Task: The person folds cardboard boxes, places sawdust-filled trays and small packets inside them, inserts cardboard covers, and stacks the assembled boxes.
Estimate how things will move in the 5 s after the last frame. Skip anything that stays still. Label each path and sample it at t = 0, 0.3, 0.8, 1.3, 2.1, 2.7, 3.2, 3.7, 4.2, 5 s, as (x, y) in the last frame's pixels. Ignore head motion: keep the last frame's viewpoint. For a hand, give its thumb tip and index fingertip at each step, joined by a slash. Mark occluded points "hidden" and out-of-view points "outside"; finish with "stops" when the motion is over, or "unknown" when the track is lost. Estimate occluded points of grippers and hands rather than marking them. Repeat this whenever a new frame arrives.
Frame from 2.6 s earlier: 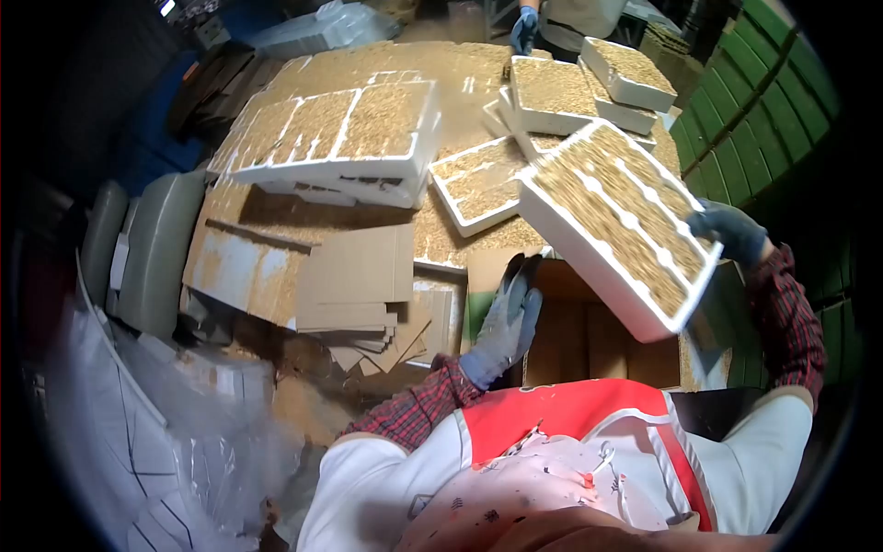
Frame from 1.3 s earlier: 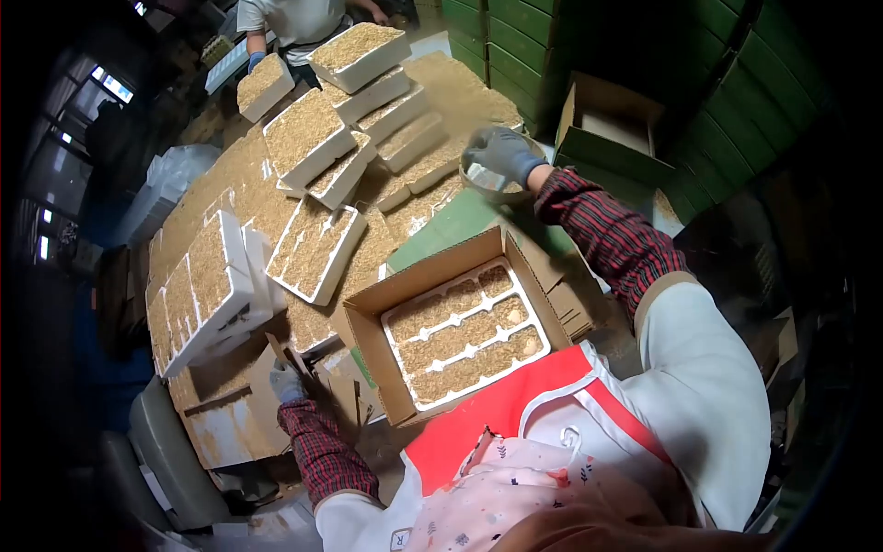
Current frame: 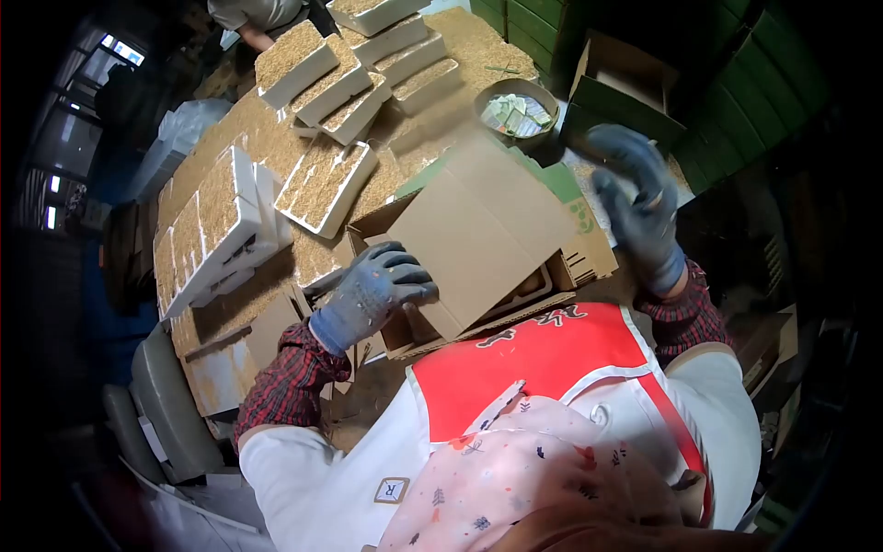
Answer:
green and brown cardboard box: (469, 283) (466, 252) (450, 255) (679, 90) (623, 57) stops
green and brown cardboard box: (559, 200) (559, 200) (559, 200) (559, 200) (455, 222) (322, 273) (309, 274) (361, 232) (401, 244) (407, 211)
sawdust-filled white foam tray: (375, 11) (375, 11) (375, 11) (375, 11) (375, 11) (375, 11) (375, 11) (375, 11) (375, 11) outside
brown cardboard cover sheet: (476, 235) (467, 264) (446, 259) (673, 72) hidden hidden hidden hidden hidden hidden
left hand: (408, 297)/(430, 288) (403, 306)/(413, 296) (420, 281)/(398, 261) (576, 96)/(555, 58) (396, 280)/(342, 290) (360, 343)/(363, 269) (307, 258)/(285, 216) (382, 211)/(405, 204) (340, 245)/(358, 242) (357, 256)/(331, 242)
right hand: (599, 175)/(599, 142) (509, 306)/(503, 290) (510, 239)/(527, 209) (738, 145)/(739, 134) (590, 201)/(588, 193) (503, 75)/(477, 87) (427, 156)/(436, 111) (458, 200)/(462, 144) (414, 131)/(433, 151) (321, 12)/outside

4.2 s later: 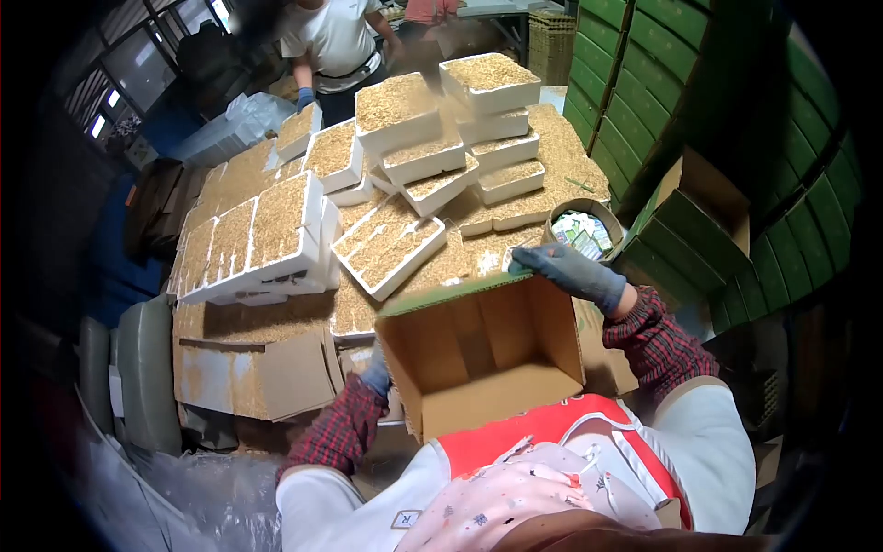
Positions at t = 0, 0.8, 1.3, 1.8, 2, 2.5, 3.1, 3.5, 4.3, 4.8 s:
green and brown cardboard box: (480, 352) (480, 326) (483, 329) (461, 336) (445, 351) (486, 351) (492, 350) (492, 350) (492, 350) (500, 373)
sawdust-filled white foam tray: (490, 80) (498, 68) (493, 92) (546, 287) (524, 333) (478, 353) (497, 347) (497, 347) (497, 347) hidden
brown cardboard cover sheet: (297, 373) (297, 373) (297, 373) (297, 373) (297, 373) (297, 373) (289, 372) (281, 374) (480, 303) (533, 340)
small printed packet: hidden hidden hidden hidden hidden hidden hidden (598, 238) (563, 315) hidden
left hand: (403, 322)/(416, 321) (423, 342)/(397, 317) (415, 344)/(388, 315) (408, 326)/(402, 305) (415, 327)/(413, 303) (400, 339)/(385, 317) (314, 367)/(297, 353) (298, 362)/(294, 358) (407, 319)/(416, 306) (450, 383)/(469, 376)
right hand: (525, 255)/(526, 270) (438, 73)/(447, 57) (533, 97)/(530, 91) (611, 231)/(582, 220) (586, 270)/(560, 256) (530, 309)/(516, 299) (564, 222)/(557, 210) (599, 227)/(594, 221) (582, 325)/(569, 296) (587, 351)/(577, 320)

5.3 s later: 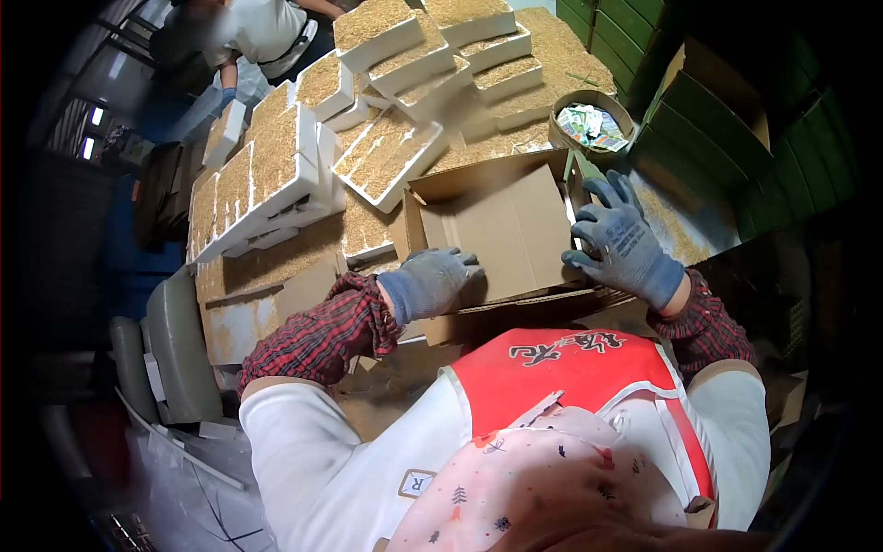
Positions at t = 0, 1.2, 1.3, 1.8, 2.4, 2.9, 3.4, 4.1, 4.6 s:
green and brown cardboard box: (497, 241) (491, 242) (500, 239) (785, 98) (713, 106) (721, 90) stops
green and brown cardboard box: (586, 297) (586, 297) (586, 297) (586, 297) (586, 297) (491, 245) (424, 236) (510, 259) (514, 244)
brown cardboard cover sheet: (499, 237) (488, 254) (499, 255) (775, 86) hidden hidden hidden hidden hidden
left hand: (449, 281)/(467, 264) (458, 252)/(433, 242) (460, 249)/(444, 246) (689, 94)/(676, 61) (657, 141)/(639, 99) (442, 273)/(405, 268) (333, 245)/(316, 216) (474, 336)/(482, 261) (491, 249)/(483, 199)
right hand: (574, 257)/(589, 243) (549, 230)/(569, 201) (562, 234)/(575, 202) (822, 161)/(824, 151) (785, 162)/(783, 155) (601, 220)/(603, 203) (579, 169)/(579, 169) (566, 143)/(564, 114) (570, 235)/(554, 218)

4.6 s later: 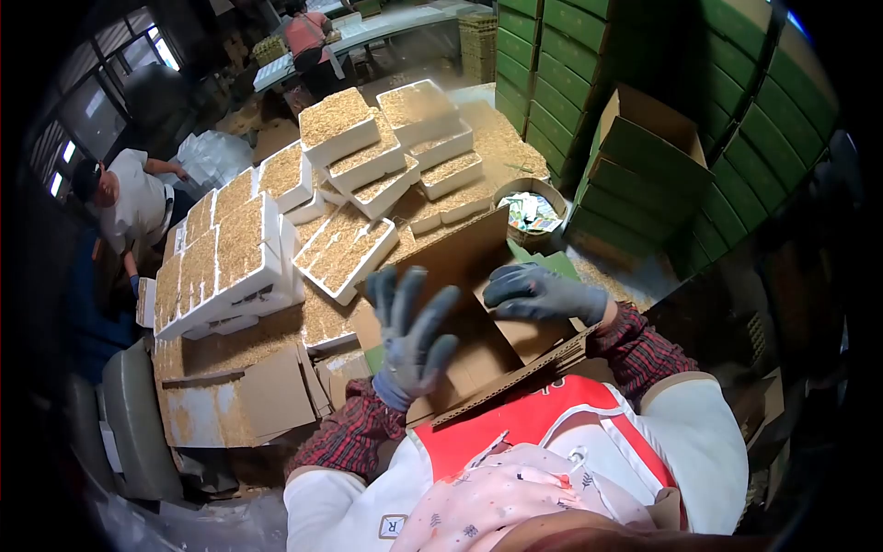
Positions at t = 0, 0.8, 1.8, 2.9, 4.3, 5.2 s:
green and brown cardboard box: (469, 317) (452, 347) (439, 328) (460, 345) (446, 326) (457, 328)
sawdust-filled white foam tray: (338, 126) (338, 126) (360, 141) (350, 281) (463, 337) (494, 346)
left hand: (449, 326)/(441, 285) (370, 339)/(384, 332) (357, 328)/(348, 312) (307, 307)/(294, 304) (384, 310)/(369, 289) (459, 372)/(468, 333)
right hand: (514, 309)/(499, 296) (460, 263)/(456, 257) (396, 151)/(389, 140) (394, 244)/(390, 240) (456, 250)/(456, 244) (471, 303)/(464, 294)

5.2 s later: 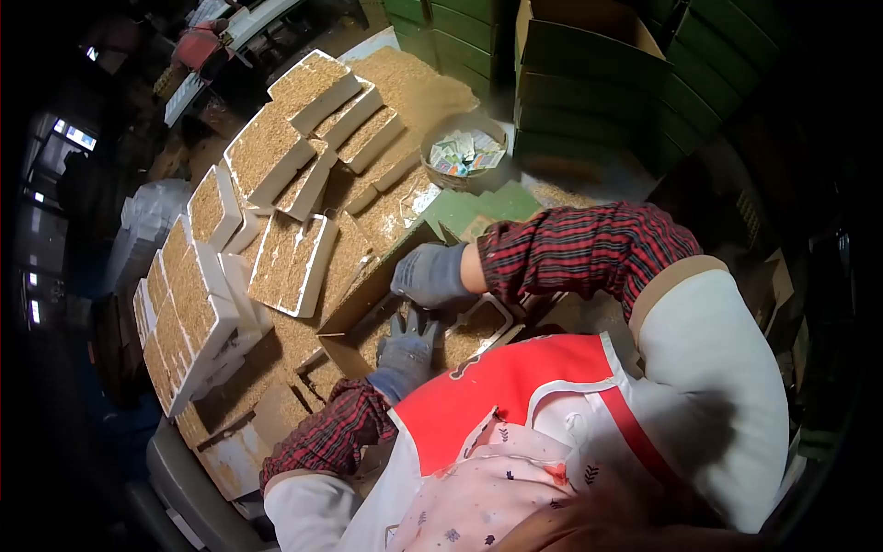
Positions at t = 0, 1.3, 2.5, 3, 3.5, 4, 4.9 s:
green and brown cardboard box: (414, 310) (414, 310) (434, 323) (435, 295) outside (603, 12) (599, 7)
sawdust-filled white foam tray: (462, 331) (397, 359) hidden hidden hidden hidden hidden
brown cardboard cover sheet: (280, 411) (274, 432) (531, 344) (531, 344) (776, 31) (663, 9) hidden
left hand: (438, 362)/(434, 317) (298, 416)/(288, 416) (379, 368)/(359, 344) (388, 326)/(381, 310) (550, 54)/(535, 40) (555, 77)/(532, 49) (535, 123)/(500, 78)
right hand: (423, 291)/(413, 281) (439, 276)/(418, 264) (483, 252)/(472, 257) (491, 287)/(495, 228) (745, 38)/(745, 20) (668, 37)/(653, 35) (653, 133)/(644, 128)

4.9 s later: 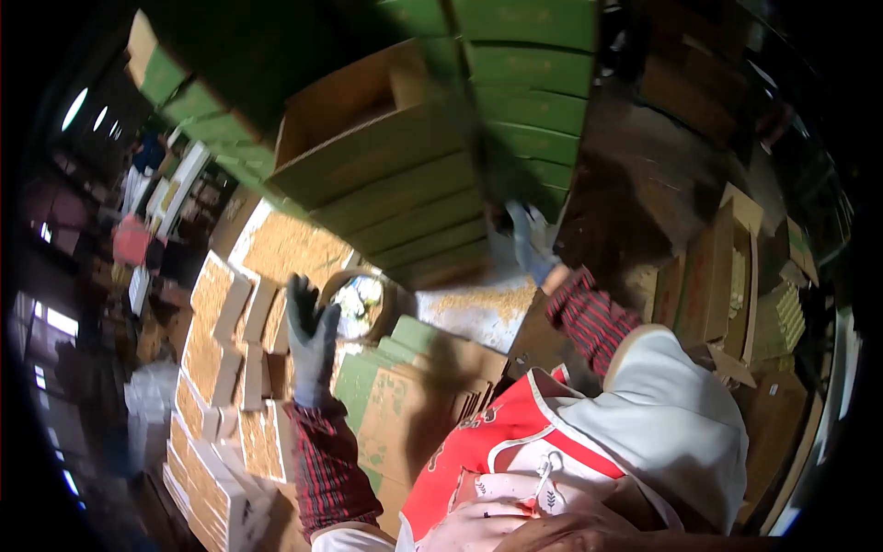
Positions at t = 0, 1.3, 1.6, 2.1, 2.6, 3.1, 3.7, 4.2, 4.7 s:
green and brown cardboard box: (393, 421) (345, 477) (329, 487) (351, 458) (353, 476) (366, 461) (368, 446) (363, 472) (393, 431)
sawdust-filled white foam tray: (221, 294) (221, 294) (221, 294) (221, 294) (221, 294) (219, 295) (270, 296) (358, 446) (381, 448)
left hand: (339, 315)/(299, 285) (361, 532)/(342, 495) (301, 533)/(278, 508) (335, 459)/(344, 440) (279, 483)/(267, 468) (320, 503)/(301, 494) (318, 500)/(299, 491) (310, 494)/(305, 477) (197, 382)/(186, 377)
right hand: (501, 206)/(494, 202) (288, 420)/(306, 342) (311, 430)/(296, 375) (381, 443)/(345, 399) (318, 418)/(294, 412) (214, 294)/(232, 286) (272, 285)/(277, 290) (296, 421)/(305, 416) (350, 424)/(345, 404)

